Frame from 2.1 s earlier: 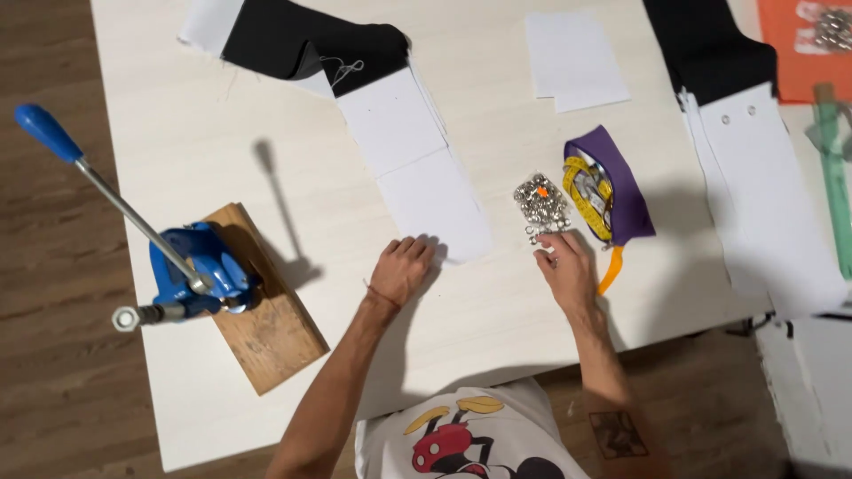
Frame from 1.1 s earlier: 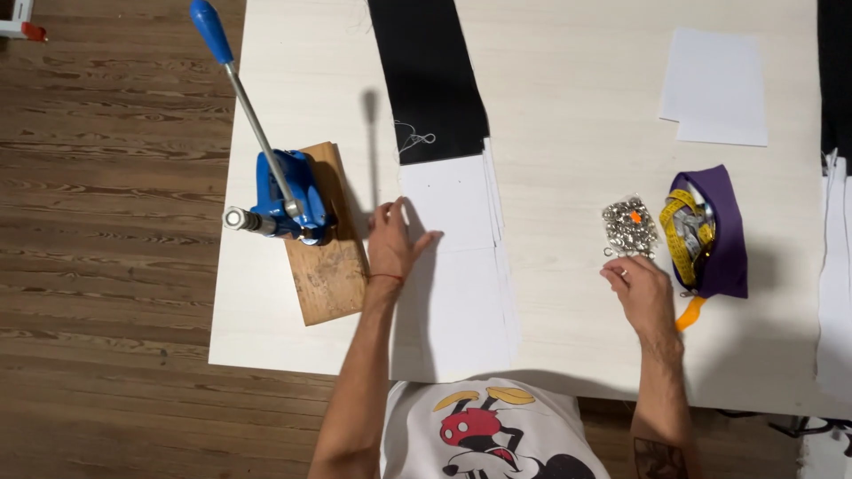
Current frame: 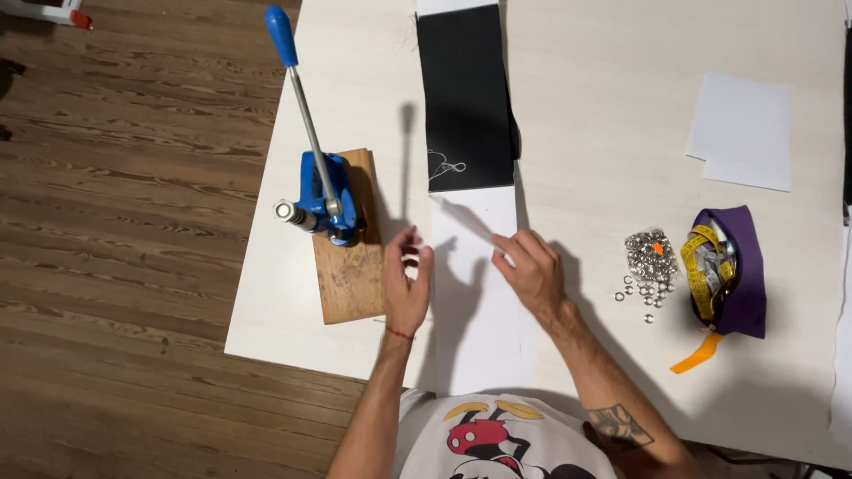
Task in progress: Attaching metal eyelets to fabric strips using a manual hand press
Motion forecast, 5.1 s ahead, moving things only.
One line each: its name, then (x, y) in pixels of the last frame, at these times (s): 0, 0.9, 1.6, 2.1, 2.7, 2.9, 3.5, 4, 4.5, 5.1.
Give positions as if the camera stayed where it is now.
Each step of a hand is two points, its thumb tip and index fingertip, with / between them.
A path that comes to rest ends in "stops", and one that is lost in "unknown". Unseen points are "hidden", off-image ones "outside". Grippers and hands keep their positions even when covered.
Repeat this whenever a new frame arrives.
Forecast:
black and white fabric strip: (470, 180) (439, 204) (413, 227) (485, 248) (466, 275) (456, 272) (447, 242) (458, 229) (464, 231) (465, 225)
left hand: (429, 248)/(414, 229) (320, 277)/(330, 280) (329, 289)/(327, 272) (481, 321)/(445, 229) (305, 363)/(314, 297) (315, 264)/(310, 273) (290, 213)/(288, 226) (300, 209)/(295, 217) (317, 206)/(309, 206) (314, 211)/(309, 211)
right hand: (498, 247)/(492, 242) (387, 264)/(399, 248) (392, 361)/(365, 273) (589, 221)/(612, 196) (384, 301)/(394, 284) (350, 282)/(356, 250) (330, 224)/(343, 229) (358, 210)/(375, 213) (365, 210)/(376, 215) (371, 203)/(378, 206)

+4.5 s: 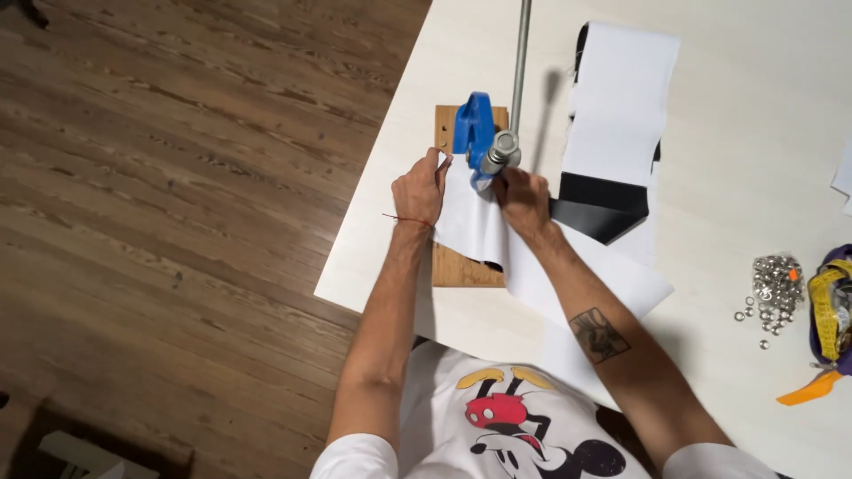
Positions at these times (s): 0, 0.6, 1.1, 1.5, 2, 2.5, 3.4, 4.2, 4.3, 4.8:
black and white fabric strip: (596, 220) (595, 214) (591, 214) (592, 208) (600, 198) (608, 202) (608, 202) (586, 202) (608, 203) (604, 200)
small metal eyelet: hidden hidden hidden hidden hidden hidden (732, 315) (568, 198) (547, 183) (508, 157)
left hand: (451, 160)/(439, 159) (448, 164)/(437, 164) (439, 164)/(428, 166) (433, 158)/(420, 163) (423, 167)/(406, 166) (394, 178)/(379, 166) (416, 220)/(409, 211) (452, 163)/(447, 160) (454, 161)/(449, 162) (458, 180)/(457, 185)
right hand: (491, 177)/(502, 184) (492, 171)/(500, 176) (487, 169)/(496, 179) (486, 170)/(493, 172) (483, 168)/(500, 179) (704, 216)/(722, 209) (725, 319)/(732, 311) (569, 203)/(577, 188) (544, 190)/(547, 176) (505, 166)/(509, 153)

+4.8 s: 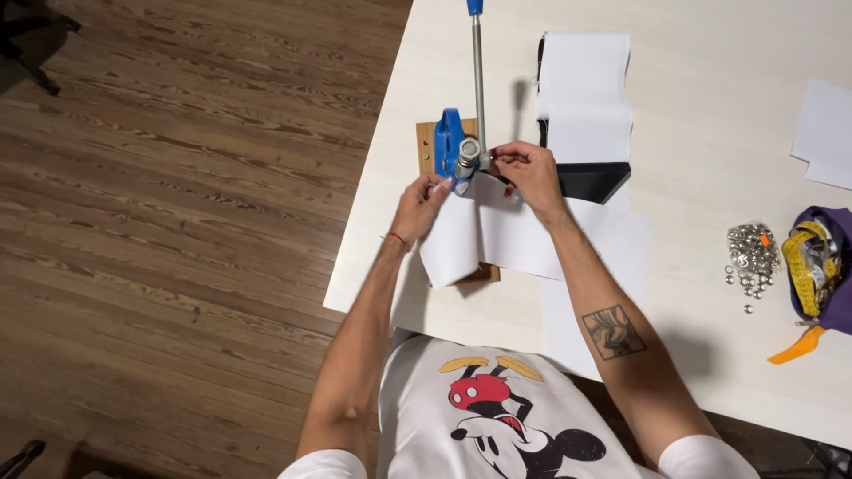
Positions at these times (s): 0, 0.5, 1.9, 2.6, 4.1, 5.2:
black and white fabric strip: (586, 186) (586, 204) (580, 191) (577, 187) (579, 204) (572, 210)
small metal eyelet: (491, 157) (455, 195) hidden hidden hidden hidden
left hand: (449, 184)/(449, 188) (474, 242)/(471, 242) (444, 168)/(440, 173) (467, 208)/(450, 172) (417, 185)/(409, 184) (422, 182)/(413, 183)
right hand: (490, 165)/(492, 153) (440, 199)/(464, 200) (467, 173)/(470, 173) (468, 181)/(481, 179) (451, 212)/(475, 179) (448, 204)/(473, 178)

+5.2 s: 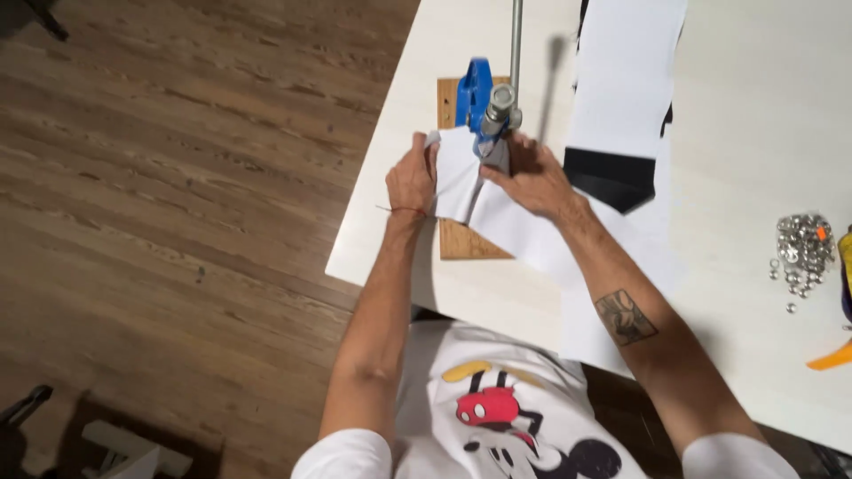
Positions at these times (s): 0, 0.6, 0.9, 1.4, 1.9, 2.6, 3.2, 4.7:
black and white fabric strip: (606, 184) (620, 185) (620, 187) (618, 196) (616, 193) (617, 194) (619, 189) (594, 187)
left hand: (438, 144)/(428, 145) (430, 196)/(416, 192) (428, 228)/(410, 210) (443, 223)/(432, 187) (477, 246)/(470, 198) (473, 268)/(477, 225) (476, 274)/(478, 231) (528, 291)/(552, 251)
right hand: (466, 168)/(495, 142) (500, 190)/(508, 178) (468, 174)/(485, 158) (472, 158)/(488, 153) (468, 163)/(482, 155) (470, 160)/(487, 154) (468, 154)/(482, 146) (535, 294)/(534, 270)

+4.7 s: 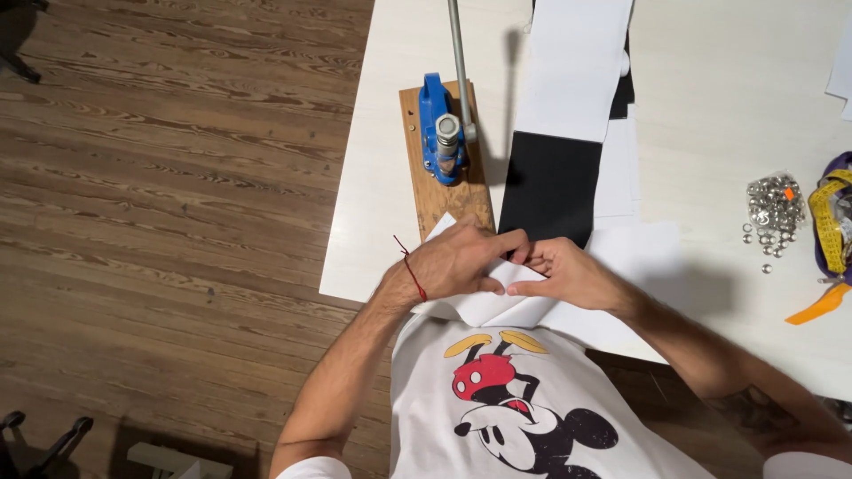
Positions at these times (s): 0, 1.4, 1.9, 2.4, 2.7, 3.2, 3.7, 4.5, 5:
black and white fabric strip: (550, 193) (563, 190) (563, 189) (561, 197) (566, 196) stops
left hand: (500, 298)/(518, 259) (536, 296)/(520, 297) (552, 279)/(519, 257) (555, 320)/(532, 280) (546, 317)/(530, 280) (535, 307)/(510, 297) (534, 301)/(518, 296) (534, 306)/(518, 299) (540, 303)/(520, 300)
right hand: (512, 294)/(510, 270) (551, 307)/(555, 276) (546, 309)/(555, 276) (542, 316)/(556, 280) (543, 315)/(552, 287) (545, 312)/(543, 288) (534, 310)/(539, 285) (545, 309)/(550, 299) (544, 307)/(546, 301)

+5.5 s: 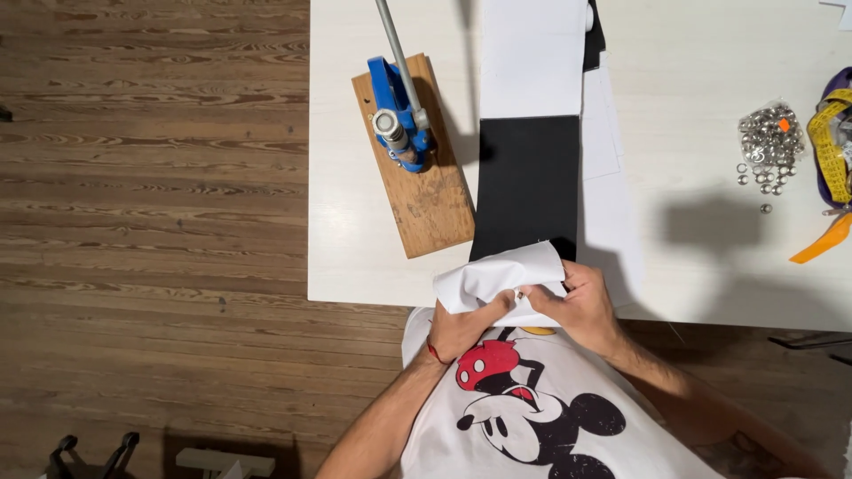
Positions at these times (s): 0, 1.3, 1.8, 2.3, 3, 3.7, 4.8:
black and white fabric strip: (527, 181) (534, 172) (521, 175) (522, 170) (526, 167) (514, 169) (521, 173)
small metal eyelet: (519, 294) (516, 298) (511, 299) (512, 297) (517, 301) (512, 300) (519, 312)
left hand: (516, 294)/(499, 282) (527, 293)/(494, 258) (514, 296)/(486, 262) (506, 296)/(474, 260) (511, 298)/(476, 266) (509, 305)/(480, 272) (520, 319)/(492, 288)
right hand: (525, 288)/(528, 284) (523, 297)/(513, 286) (520, 295)/(509, 283) (519, 306)/(515, 288) (513, 303)/(514, 286) (524, 302)/(524, 292) (522, 304)/(532, 303)

